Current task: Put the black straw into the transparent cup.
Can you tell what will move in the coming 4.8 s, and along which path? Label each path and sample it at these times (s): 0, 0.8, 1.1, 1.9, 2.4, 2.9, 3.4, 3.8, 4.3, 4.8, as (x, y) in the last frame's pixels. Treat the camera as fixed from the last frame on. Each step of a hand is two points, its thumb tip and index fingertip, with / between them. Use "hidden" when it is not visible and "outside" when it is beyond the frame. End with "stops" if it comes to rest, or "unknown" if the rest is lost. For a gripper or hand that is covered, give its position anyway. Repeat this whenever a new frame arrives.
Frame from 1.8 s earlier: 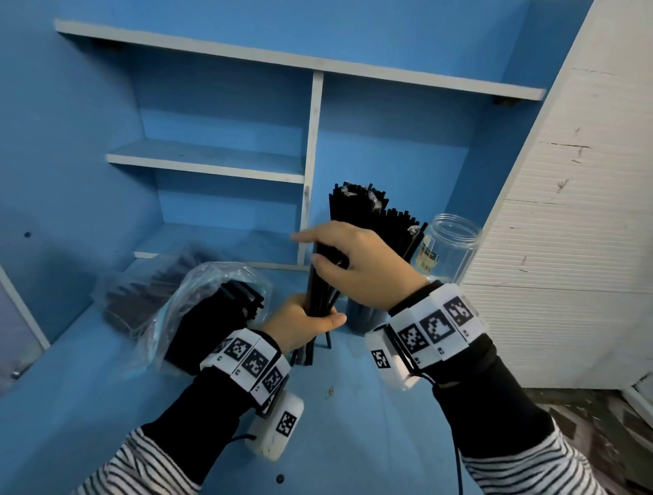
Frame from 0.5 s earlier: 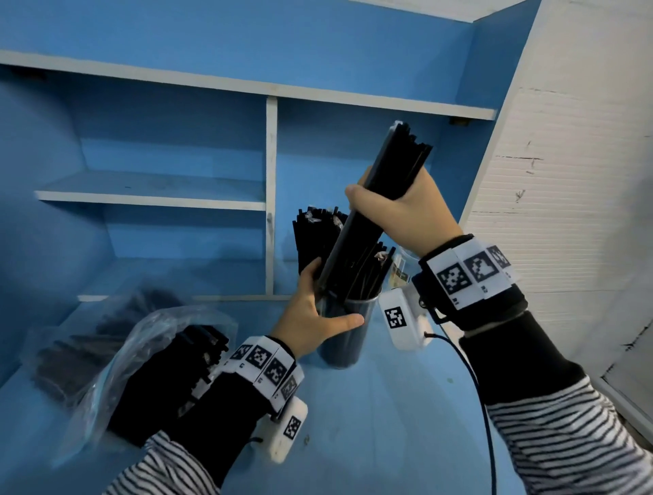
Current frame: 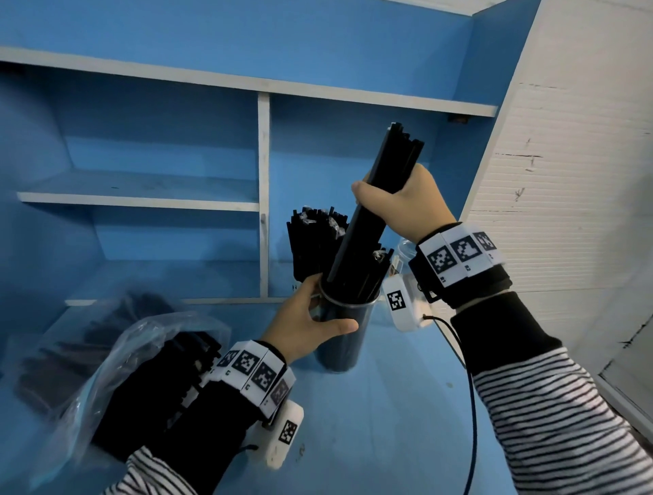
transparent plastic cup: (344, 332) (343, 333) (342, 334) (341, 338) (340, 337) (333, 345) (323, 356) stops
clear plastic bag of black straws: (141, 386) (141, 386) (141, 386) (141, 386) (141, 386) (146, 384) (152, 370) (144, 365) (141, 366) (138, 375)
bundle of black straws: (371, 214) (359, 265) (351, 270) (340, 300) (338, 304) hidden hidden hidden hidden hidden
bundle of black straws: hidden hidden hidden hidden hidden hidden hidden hidden (151, 361) (171, 353)
left hand: (355, 322)/(334, 276) (358, 322)/(335, 276) (358, 323)/(334, 277) (358, 323)/(336, 281) (359, 321)/(338, 276) (192, 340)/(205, 321) (107, 357)/(136, 324) (108, 338)/(130, 305) (107, 341)/(130, 307) (117, 352)/(137, 319)
right hand: (356, 180)/(371, 193) (331, 233)/(339, 242) (336, 217)/(359, 178) (327, 257)/(316, 239) (320, 259)/(311, 240) (279, 305)/(252, 316) (135, 402)/(141, 365) (150, 385)/(126, 366) (146, 365)/(130, 349) (178, 361)/(153, 352)

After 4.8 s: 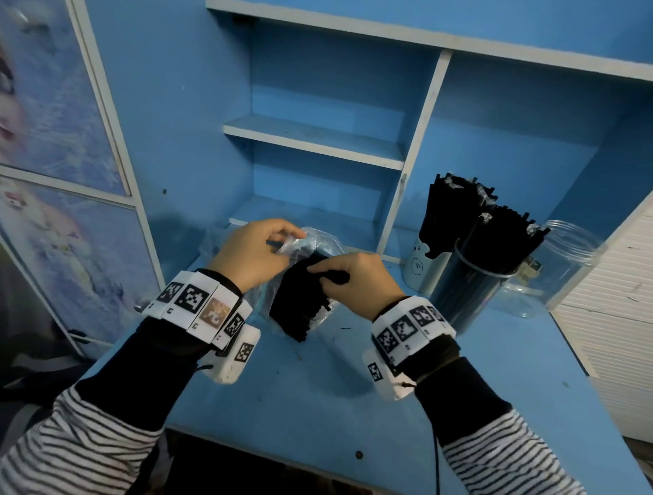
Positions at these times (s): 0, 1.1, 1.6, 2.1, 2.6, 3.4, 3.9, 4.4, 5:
transparent plastic cup: (467, 289) (467, 289) (467, 289) (467, 289) (467, 289) (480, 297) stops
clear plastic bag of black straws: (296, 282) (310, 286) stops
bundle of black straws: (321, 272) (417, 300) (415, 292) (427, 280) (523, 233) (558, 191) (522, 226) (530, 231) (503, 249)
left hand: (286, 259)/(306, 237) (446, 285)/(440, 299) (438, 290)/(433, 301) (454, 301)/(450, 318) (492, 306)/(472, 248) (495, 293)/(474, 240) (496, 293)/(473, 242) (499, 295)/(471, 242) (501, 295)/(470, 244)
right hand: (326, 280)/(308, 268) (434, 236)/(415, 218) (414, 251)/(410, 214) (416, 280)/(452, 199) (486, 220)/(489, 230) (534, 175)/(537, 185) (495, 206)/(500, 214) (534, 173)/(592, 115) (518, 196)/(512, 176)

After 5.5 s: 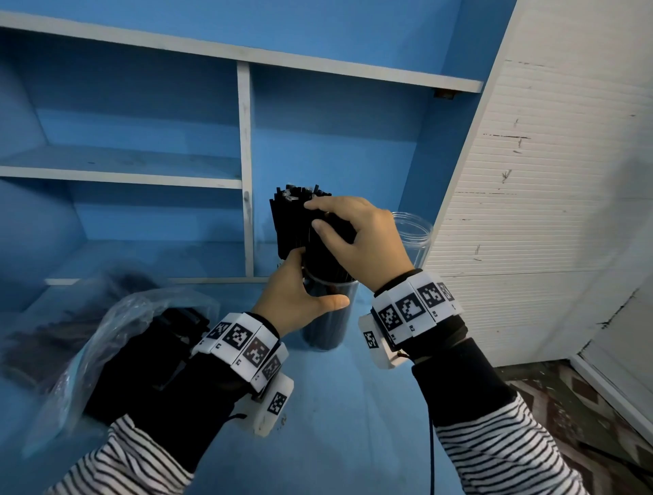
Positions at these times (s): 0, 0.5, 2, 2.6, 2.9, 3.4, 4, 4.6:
transparent plastic cup: (328, 313) (329, 313) (328, 313) (330, 314) (330, 313) (332, 314) (346, 300) (362, 266)
clear plastic jar with label: (408, 245) (408, 245) (408, 245) (408, 245) (408, 245) (408, 245) (405, 257) (412, 270)
left hand: (349, 299)/(318, 254) (343, 304)/(317, 241) (363, 212)/(367, 183) (350, 233)/(358, 212) (347, 246)/(356, 233) (334, 260)/(321, 210) (361, 293)/(330, 251) (374, 258)/(346, 227)
right hand: (320, 220)/(311, 201) (341, 273)/(367, 217) (332, 278)/(341, 251) (332, 279)/(340, 252) (331, 279)/(340, 254) (335, 280)/(344, 246) (384, 242)/(416, 237) (396, 262)/(419, 251)

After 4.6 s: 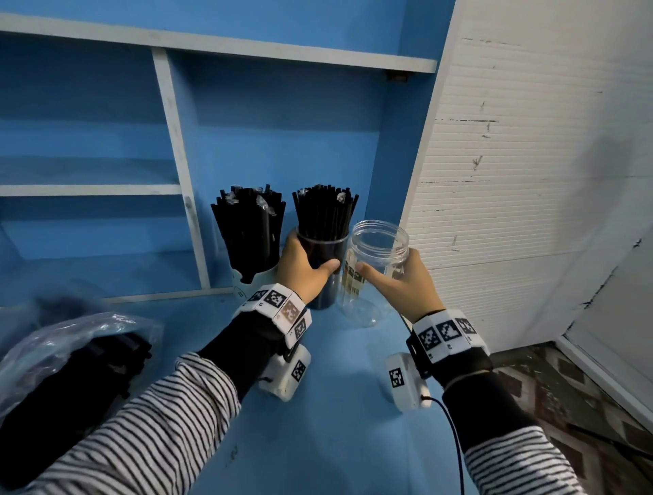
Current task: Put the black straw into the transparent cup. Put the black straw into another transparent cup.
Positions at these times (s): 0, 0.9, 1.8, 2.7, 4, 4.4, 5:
transparent plastic cup: (322, 270) (292, 268) stops
clear plastic jar with label: (371, 272) (348, 303) (231, 343) (238, 346) stops
clear plastic bag of black straws: (63, 386) (63, 386) (53, 390) (15, 391) outside stops
bundle of black straws: hidden hidden hidden (126, 352) (139, 325) (206, 299) (201, 348)
left hand: (336, 260)/(306, 229) (244, 298)/(246, 290) (42, 345)/(83, 329) (56, 325)/(88, 299) (109, 350)/(138, 286) (229, 324)/(220, 305) (239, 351)/(229, 351)
right hand: (356, 264)/(384, 249) (333, 296)/(370, 271) (225, 306)/(245, 281) (99, 374)/(75, 353) (155, 335)/(132, 324) (174, 330)/(141, 282) (168, 297)/(153, 265)

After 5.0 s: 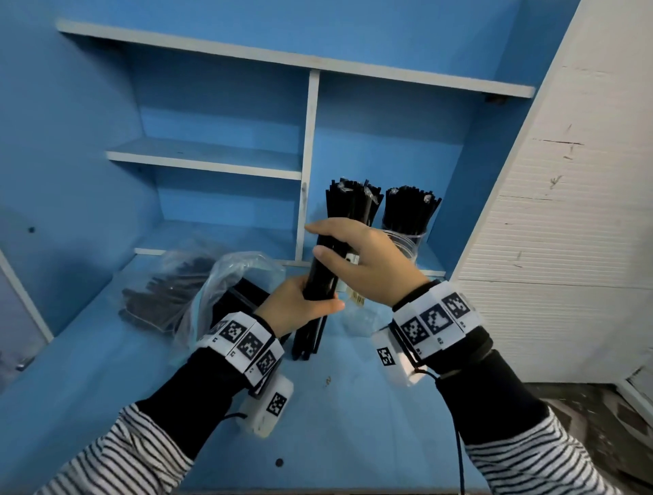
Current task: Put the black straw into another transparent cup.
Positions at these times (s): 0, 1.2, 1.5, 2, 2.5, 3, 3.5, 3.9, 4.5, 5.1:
clear plastic jar with label: (372, 293) (377, 282) (379, 288) (381, 286) (385, 288) (384, 288) (372, 290) stops
clear plastic bag of black straws: (227, 298) (227, 298) (227, 298) (227, 298) (227, 298) (227, 298) (227, 298) (225, 307) (202, 297) (196, 298)
bundle of black straws: (318, 294) (423, 168) (414, 200) (436, 193) (423, 194) (385, 266) (380, 270) (373, 269) stops
left hand: (345, 301)/(337, 301) (401, 257)/(357, 196) (392, 272)/(366, 232) (390, 272)/(364, 231) (392, 270)/(369, 232) (389, 271)/(370, 235) (352, 260)/(341, 224) (239, 292)/(252, 261) (205, 265)/(221, 249) (197, 265)/(218, 248)
right hand: (318, 247)/(307, 224) (408, 134)/(422, 152) (402, 183)/(430, 194) (434, 170)/(452, 181) (411, 170)/(436, 180) (366, 240)/(390, 241) (374, 210)/(393, 186) (272, 285)/(260, 286) (224, 312)/(208, 290) (220, 288)/(215, 274)

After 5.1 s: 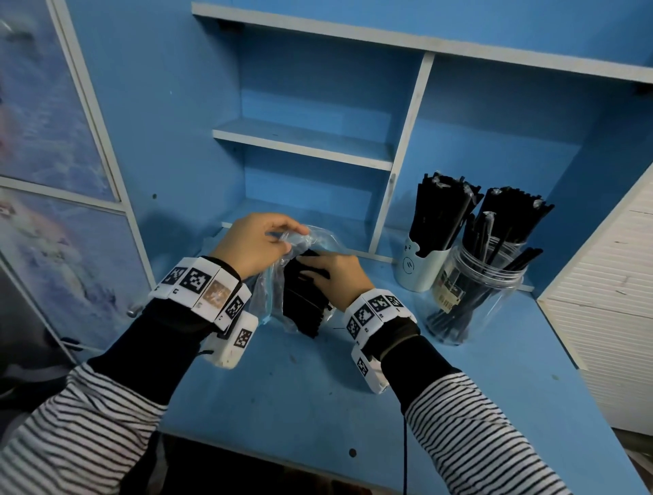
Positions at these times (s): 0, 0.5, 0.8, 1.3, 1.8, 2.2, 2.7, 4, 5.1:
clear plastic bag of black straws: (298, 280) (301, 279) (313, 289) (313, 289) (313, 289) (313, 289) (313, 289) (313, 289) (308, 294)
bundle of black straws: (308, 274) (321, 266) (345, 265) (415, 247) (397, 289) (408, 279) (518, 208) (492, 266) hidden
left hand: (287, 246)/(309, 232) (285, 246)/(304, 231) (335, 272)/(350, 227) (426, 264)/(411, 264) (422, 310)/(410, 308) (448, 305)/(430, 316) (506, 286)/(480, 241) (502, 297)/(475, 246) (315, 269)/(342, 251)
right hand: (302, 271)/(297, 257) (325, 269)/(317, 257) (364, 270)/(351, 261) (427, 212)/(421, 176) (398, 236)/(385, 225) (409, 264)/(424, 194) (495, 192)/(502, 197) (504, 211)/(484, 205) (328, 289)/(328, 288)

